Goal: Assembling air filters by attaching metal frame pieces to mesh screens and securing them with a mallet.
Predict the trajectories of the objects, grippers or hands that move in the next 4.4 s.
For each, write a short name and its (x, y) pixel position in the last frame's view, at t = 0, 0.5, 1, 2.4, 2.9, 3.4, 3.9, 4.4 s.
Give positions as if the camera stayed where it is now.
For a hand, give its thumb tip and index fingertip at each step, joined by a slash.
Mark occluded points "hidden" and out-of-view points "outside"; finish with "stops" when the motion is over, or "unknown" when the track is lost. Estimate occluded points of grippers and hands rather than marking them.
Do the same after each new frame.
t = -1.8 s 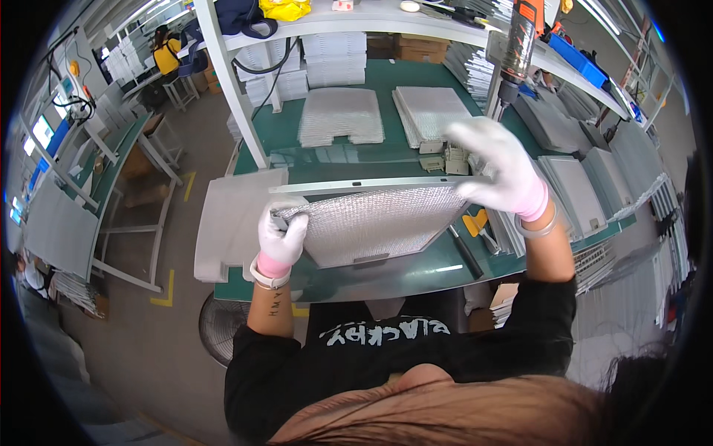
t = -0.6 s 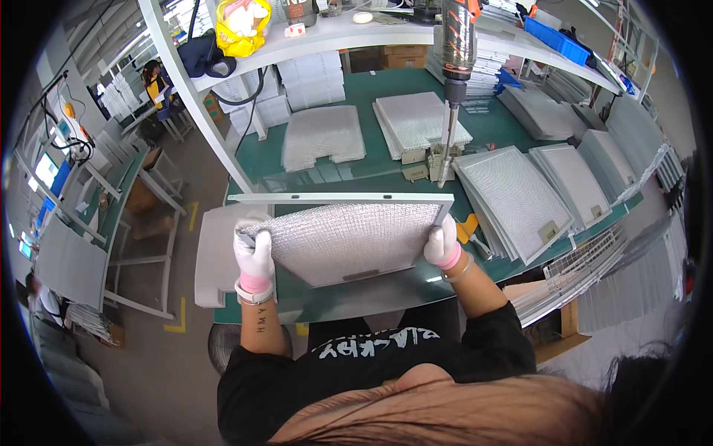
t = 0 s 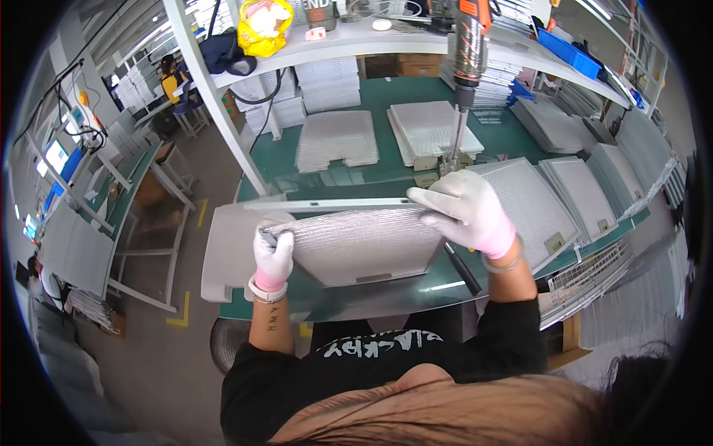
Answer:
metal-framed mesh air filter: (359, 240) (355, 252) (340, 248) (337, 248) (341, 249) (349, 221) (342, 215) (341, 215)
mallet with black handle and yellow tip: (459, 264) (459, 264) (459, 264) (459, 264) (459, 264) (459, 264) (506, 225) (545, 167)
left hand: (286, 231)/(283, 225) (300, 241)/(300, 234) (301, 221)/(263, 213) (279, 218)/(273, 208) (281, 221)/(273, 210) (362, 193)/(379, 179) (433, 225)/(436, 176) (440, 216)/(436, 173)
right hand: (430, 219)/(414, 190) (385, 226)/(339, 215) (383, 220)/(338, 207) (359, 218)/(326, 206) (305, 229)/(308, 211) (460, 259)/(464, 245) (515, 260)/(517, 227) (561, 231)/(568, 176)

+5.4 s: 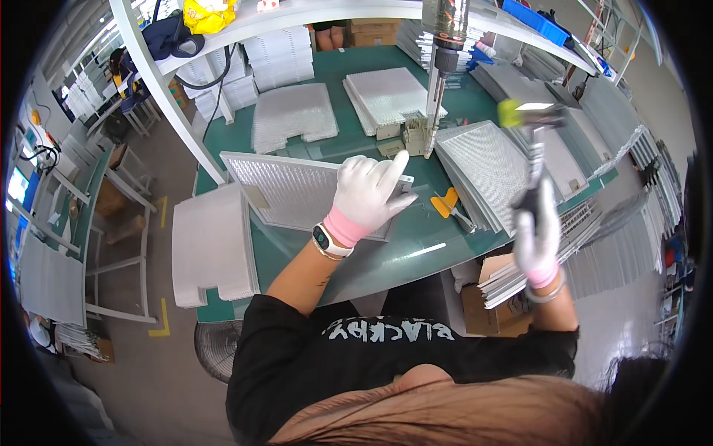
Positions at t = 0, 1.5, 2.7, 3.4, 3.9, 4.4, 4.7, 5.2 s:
metal-framed mesh air filter: (306, 194) (297, 216) (496, 170) stops
mallet with black handle and yellow tip: (535, 162) (414, 219) stops
notched mesh sheet: (212, 242) (212, 242) (212, 242) (206, 243) (317, 220) (310, 209) stops
notched mesh sheet: (294, 114) (294, 114) (294, 114) (294, 114) (294, 114) (294, 114) (293, 111) (323, 208)
left hand: (406, 196)/(407, 155) (318, 244)/(319, 230) (243, 261)/(215, 250) (178, 262)/(169, 258) (356, 266)/(341, 256) (264, 135)/(238, 131) (263, 106)/(252, 93) (256, 202)/(254, 186)
right hand: (520, 215)/(533, 175) (425, 227)/(431, 200) (545, 192)/(551, 191) (530, 204)/(539, 189) (362, 233)/(359, 209) (355, 237)/(351, 212) unknown

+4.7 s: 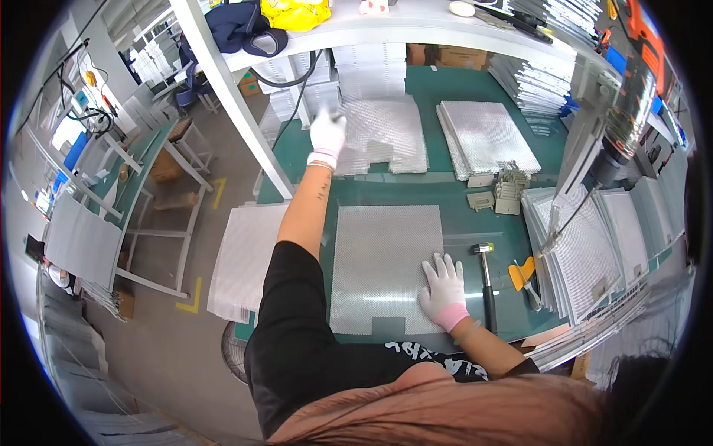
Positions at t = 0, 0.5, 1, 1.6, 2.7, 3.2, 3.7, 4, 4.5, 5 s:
notched mesh sheet: (379, 134) (397, 257) (396, 260) (394, 257) (397, 266) (397, 266) hidden hidden hidden hidden
notched coarse mesh sheet: (490, 136) (490, 136) (490, 136) (490, 136) (484, 122) (406, 246) (398, 266) (397, 265) (400, 268) (398, 287)
left hand: (345, 121)/(334, 104) (325, 240)/(325, 219) (357, 291)/(332, 267) (353, 289)/(334, 264) (369, 314)/(367, 285) (352, 287)/(342, 262) (369, 304)/(349, 275) (368, 304)/(348, 274) (368, 310)/(365, 278) (378, 379)/(381, 373)

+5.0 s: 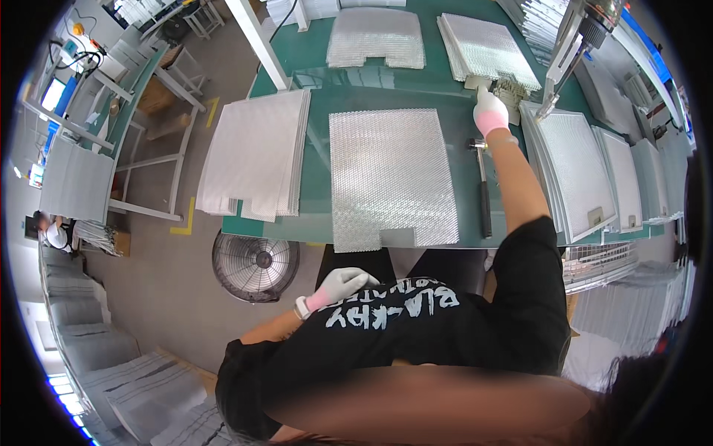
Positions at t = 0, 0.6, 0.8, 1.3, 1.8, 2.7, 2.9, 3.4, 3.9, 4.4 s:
notched coarse mesh sheet: (391, 176) (391, 176) (391, 176) (390, 181) (388, 184) (393, 182) (405, 192) (412, 210) (412, 212) (409, 165)
olive-grey latch plate: (483, 94) (453, 159) (439, 186) (396, 261) (394, 262) (403, 258) (429, 268) (450, 274) (447, 276) (413, 229)
left hand: (367, 277)/(371, 271) (346, 236)/(356, 242) (345, 243)/(356, 245) (366, 246)/(377, 244) (376, 249)/(385, 250) (397, 255)/(403, 250) (421, 232)/(435, 200) (434, 248)/(442, 218) (429, 247)/(436, 218) (424, 251)/(440, 240)
right hand: (481, 104)/(484, 90) (385, 262)/(391, 252) (393, 269)/(395, 250) (404, 255)/(395, 248) (402, 252)/(400, 250) (403, 255)/(386, 265) (434, 253)/(418, 254) (453, 254)/(439, 254) (431, 249)/(431, 244) (508, 284)/(508, 275)

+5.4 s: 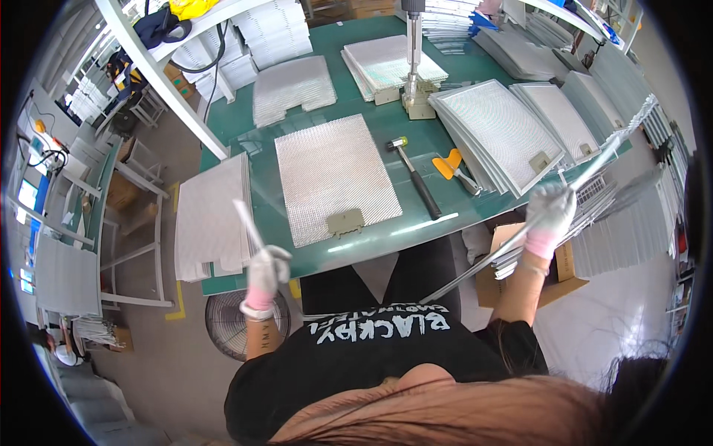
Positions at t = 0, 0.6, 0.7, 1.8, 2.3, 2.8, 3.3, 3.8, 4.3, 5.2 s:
notched coarse mesh sheet: (334, 178) (334, 178) (334, 178) (314, 167) (316, 174) (322, 144) (251, 59) (283, 61) (298, 127) (304, 160)
olive-grey latch plate: (345, 222) (345, 222) (345, 222) (327, 211) (328, 220) (335, 227) (259, 205) (298, 163) (294, 195) (290, 198)
bendable metal frame strip: (474, 270) (403, 246) (404, 243) (406, 228) (407, 224) (425, 231) (400, 190) (400, 146) (410, 142) (407, 150)
left hand: (261, 249)/(285, 258) (363, 267)/(377, 264) (372, 253)/(391, 254) (377, 188)/(386, 186) (274, 216)/(266, 201) (293, 229)/(277, 204) (209, 195)/(207, 177) (257, 175)/(251, 165) (239, 171)/(232, 148) (245, 180)/(231, 163)
right hand: (565, 189)/(555, 188) (394, 211)/(388, 218) (403, 241)/(401, 224) (388, 194)/(383, 177) (381, 183)/(378, 184) (407, 184)/(402, 182) (387, 136)/(396, 153) (386, 129)/(381, 124) (396, 122)/(405, 135) (406, 149)/(398, 131)

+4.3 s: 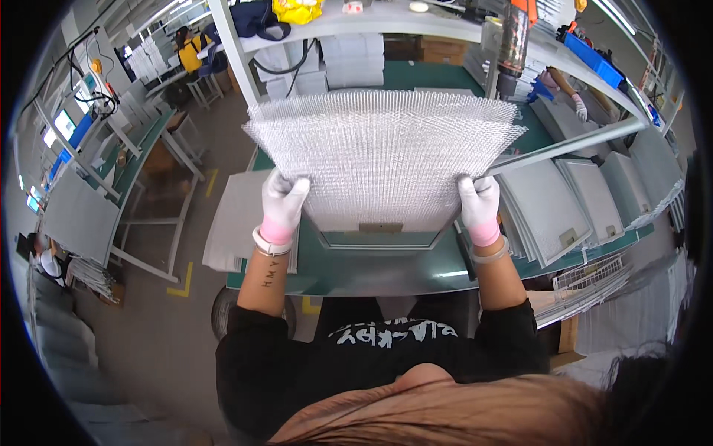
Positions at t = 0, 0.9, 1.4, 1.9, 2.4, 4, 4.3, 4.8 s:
notched coarse mesh sheet: (382, 165) (376, 194) (380, 194) (386, 200) (389, 201) (397, 205) stops
olive-grey latch plate: (381, 227) (374, 237) (380, 237) (385, 238) (387, 241) (396, 237) (398, 237) (403, 235)
bendable metal frame strip: (468, 201) (462, 207) (464, 203) (467, 208) (467, 215) (472, 212) (472, 214) (475, 220)
left hand: (306, 186)/(305, 162) (308, 195)/(299, 175) (309, 194)/(302, 173) (313, 198)/(306, 176) (314, 198)/(309, 177) (317, 211)/(314, 194) stops
right hand: (458, 180)/(463, 192) (458, 204)/(454, 186) (461, 200)/(457, 178) (479, 174)/(473, 166) (473, 180)/(477, 172) (474, 185)/(475, 170) (474, 185)/(486, 180) (507, 193)/(490, 194)

